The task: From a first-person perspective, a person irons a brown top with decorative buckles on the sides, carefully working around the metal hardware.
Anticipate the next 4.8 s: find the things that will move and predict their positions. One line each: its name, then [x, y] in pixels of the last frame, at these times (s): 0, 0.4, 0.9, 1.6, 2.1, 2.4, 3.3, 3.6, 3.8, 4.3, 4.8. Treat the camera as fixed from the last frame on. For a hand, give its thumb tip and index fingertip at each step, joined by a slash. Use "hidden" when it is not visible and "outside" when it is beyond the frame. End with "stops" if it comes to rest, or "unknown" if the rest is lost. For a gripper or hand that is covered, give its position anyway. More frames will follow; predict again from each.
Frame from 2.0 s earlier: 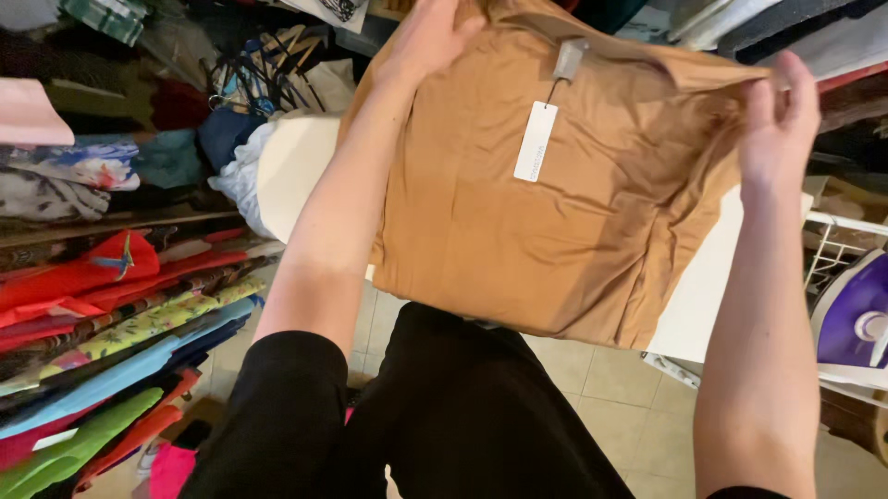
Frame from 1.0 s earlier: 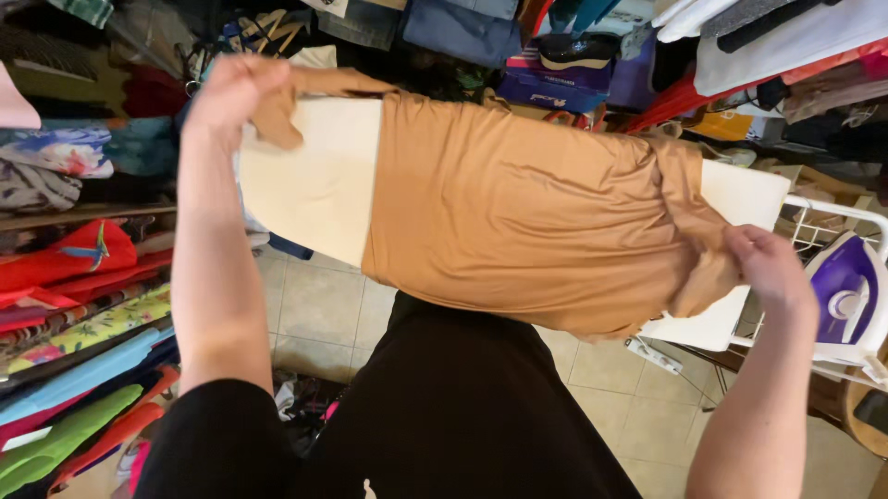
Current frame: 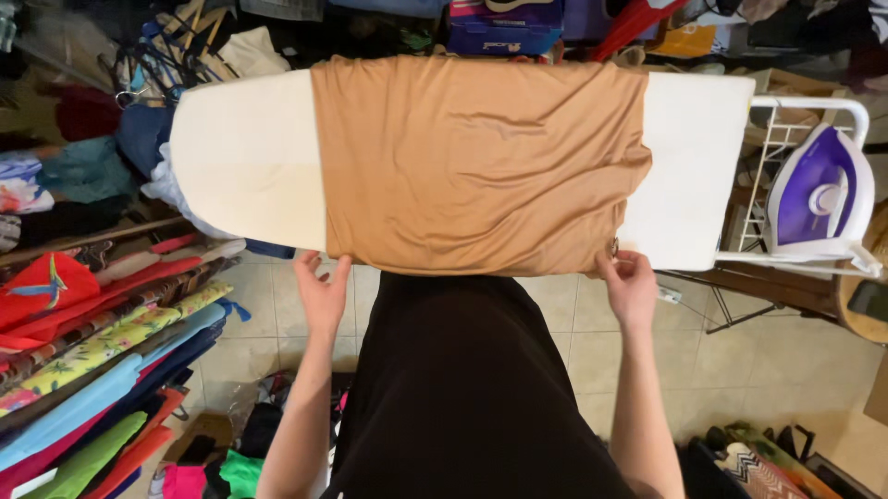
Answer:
brown top with side buckles: [479, 166] [481, 174] [489, 194] [502, 226] [513, 235] [506, 224] [511, 205] [511, 195] [508, 195] [512, 206] [516, 218]
left hand: [347, 262]/[319, 260] [346, 272]/[337, 296] [360, 279]/[348, 266] [576, 379]/[593, 360] [536, 325]/[539, 338] [536, 323]/[535, 341] [478, 293]/[462, 322] [496, 312]/[471, 337] [501, 322]/[476, 347] [508, 329]/[490, 353] [512, 340]/[497, 361]
right hand: [601, 264]/[615, 267] [621, 287]/[624, 298] [613, 301]/[614, 304] [590, 345]/[592, 334] [574, 348]/[575, 332] [533, 325]/[564, 292] [604, 318]/[609, 314] [603, 322]/[608, 323] [600, 323]/[605, 327] [611, 317]/[610, 324] [621, 319]/[613, 326]

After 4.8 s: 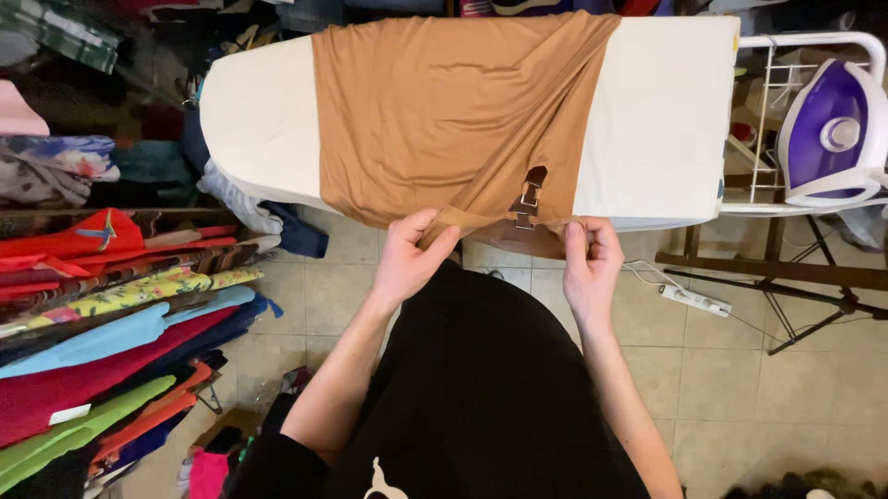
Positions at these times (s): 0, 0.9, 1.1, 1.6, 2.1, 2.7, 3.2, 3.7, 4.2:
brown top with side buckles: [455, 118] [451, 138] [461, 139] [469, 137] [468, 142] [465, 143] [468, 139] [471, 126] [472, 127]
left hand: [457, 237]/[441, 256] [540, 296]/[551, 284] [499, 261]/[516, 247] [421, 217]/[423, 196] [332, 251]/[342, 235] [218, 220]/[211, 198] [274, 209]/[269, 213] [295, 215]/[308, 198] [306, 204]/[316, 206]
right hand: [576, 230]/[569, 238] [560, 268]/[561, 259] [586, 267]/[589, 259] [641, 247]/[642, 243] [675, 235]/[675, 230] [758, 200]/[756, 193] [733, 215]/[727, 203] [702, 190]/[665, 166] [632, 188]/[626, 203]

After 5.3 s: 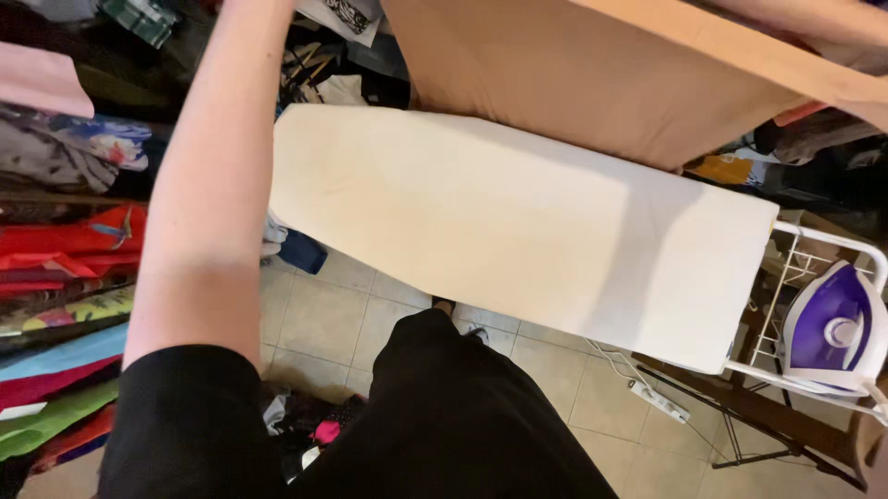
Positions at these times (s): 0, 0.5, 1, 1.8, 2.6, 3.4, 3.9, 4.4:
brown top with side buckles: hidden hidden [558, 173] [514, 236] [522, 237] stops

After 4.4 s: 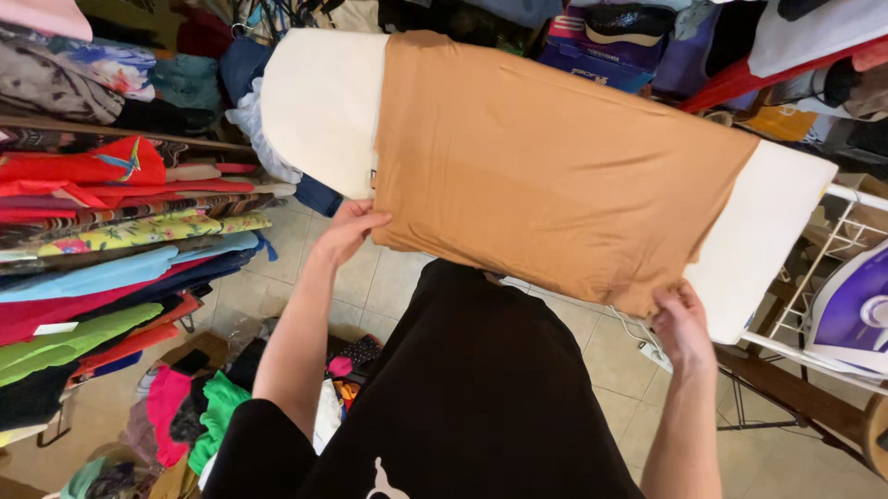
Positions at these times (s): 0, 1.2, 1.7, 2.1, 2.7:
left hand: [398, 225]/[396, 217] [340, 205]/[343, 207] [420, 78]/[412, 88] [399, 100]/[393, 104] [426, 51]/[408, 45]
right hand: [657, 300]/[666, 296] [704, 325]/[682, 330] [731, 188]/[726, 197] [705, 212]/[708, 224] [706, 210]/[710, 222]

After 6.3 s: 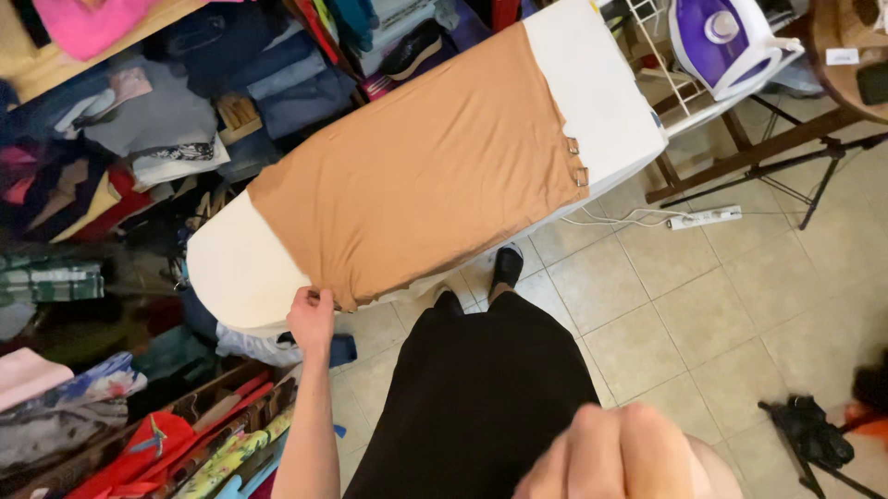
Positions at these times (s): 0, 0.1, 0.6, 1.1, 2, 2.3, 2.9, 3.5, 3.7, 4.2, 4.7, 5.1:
brown top with side buckles: [423, 166] [423, 167] [424, 173] [430, 178] [422, 166] [409, 159] [416, 159] [449, 175] [410, 173] [370, 183] [365, 174] [364, 178]
left hand: [326, 302]/[325, 306] [329, 302]/[328, 310] [340, 308]/[336, 318] [322, 300]/[324, 305] [279, 169]/[276, 179] [267, 175]/[260, 180] [281, 177]/[275, 176] [306, 289]/[301, 304] [360, 302]/[341, 315] [343, 306]/[330, 319] [322, 258]/[301, 238] [325, 225]/[310, 227]

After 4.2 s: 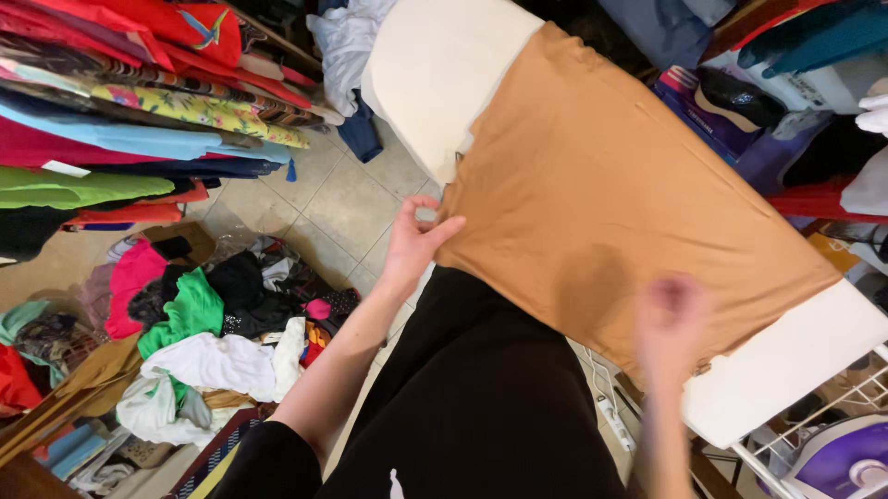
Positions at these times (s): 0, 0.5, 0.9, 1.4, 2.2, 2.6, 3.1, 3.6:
brown top with side buckles: [617, 208] [653, 246] [653, 255] [639, 213] [588, 166] [546, 162] [623, 145] [622, 215]
left hand: [463, 227]/[441, 213] [530, 228]/[550, 202] [571, 215]/[563, 201] [574, 271]/[563, 268] [544, 248]/[546, 240] [531, 232]/[532, 228] [615, 260]/[631, 225] [552, 223]/[541, 195]
right hand: [652, 305]/[674, 288] [598, 242]/[601, 225] [533, 257]/[538, 244] [543, 150]/[551, 127] [537, 116]/[530, 92] [489, 30]/outside [552, 28]/outside [502, 120]/[482, 118]

